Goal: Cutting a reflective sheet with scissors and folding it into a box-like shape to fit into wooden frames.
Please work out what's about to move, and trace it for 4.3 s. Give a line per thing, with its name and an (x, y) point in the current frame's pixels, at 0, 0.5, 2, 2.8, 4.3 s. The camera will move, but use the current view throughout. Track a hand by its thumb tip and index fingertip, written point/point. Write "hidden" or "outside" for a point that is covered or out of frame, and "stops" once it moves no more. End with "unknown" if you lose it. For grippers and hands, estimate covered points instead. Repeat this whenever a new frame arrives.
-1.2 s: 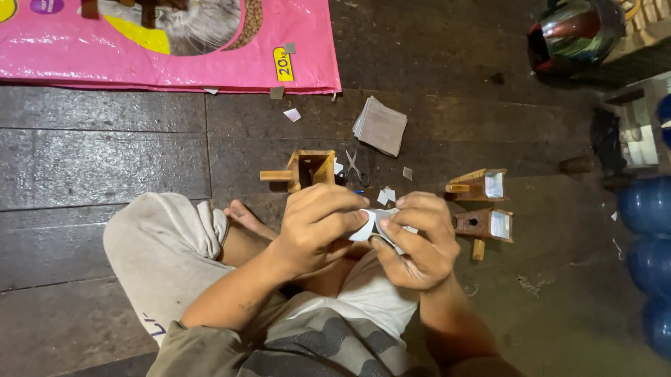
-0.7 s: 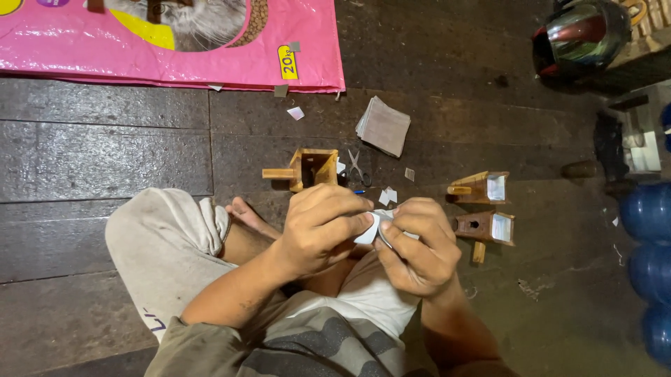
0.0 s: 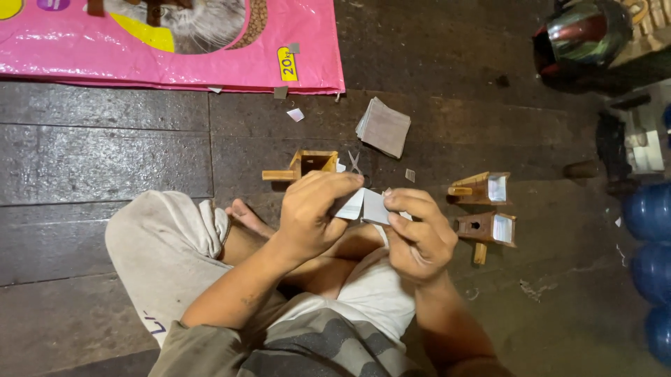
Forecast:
small silver-white reflective sheet: (364, 206) (366, 213) (373, 218) (366, 203) (379, 233)
left hand: (355, 194)/(363, 185) (360, 195)/(362, 200) (360, 203)/(366, 208) (349, 199)/(358, 195) (367, 241)/(369, 231)
right hand: (380, 214)/(387, 219) (363, 225)/(381, 201) (381, 231)/(384, 216) (424, 209)/(429, 198) (393, 229)/(379, 233)

